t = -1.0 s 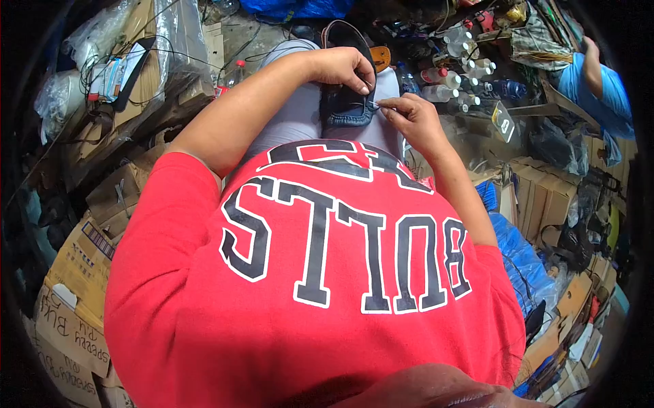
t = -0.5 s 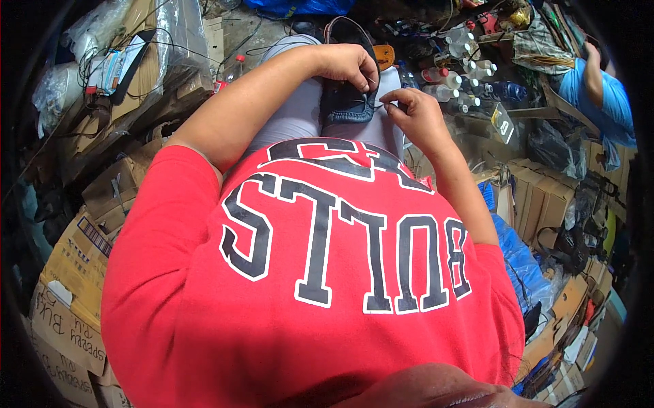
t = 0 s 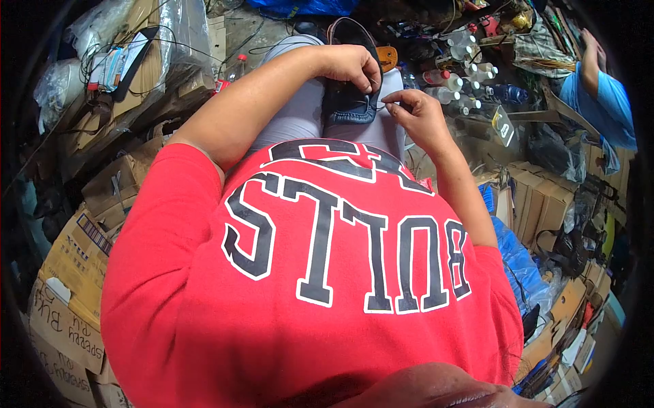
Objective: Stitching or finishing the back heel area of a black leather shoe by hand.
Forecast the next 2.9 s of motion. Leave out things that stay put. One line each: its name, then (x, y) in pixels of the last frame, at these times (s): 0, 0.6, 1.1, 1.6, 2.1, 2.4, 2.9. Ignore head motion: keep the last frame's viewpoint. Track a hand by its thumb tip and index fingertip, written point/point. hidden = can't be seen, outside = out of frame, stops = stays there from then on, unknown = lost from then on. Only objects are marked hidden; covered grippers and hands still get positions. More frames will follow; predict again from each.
left hand: (367, 93)/(373, 92) (367, 94)/(374, 93) (363, 96)/(371, 92) (330, 78)/(354, 71) (339, 95)/(349, 92) (342, 98)/(352, 96) (345, 102)/(354, 100)

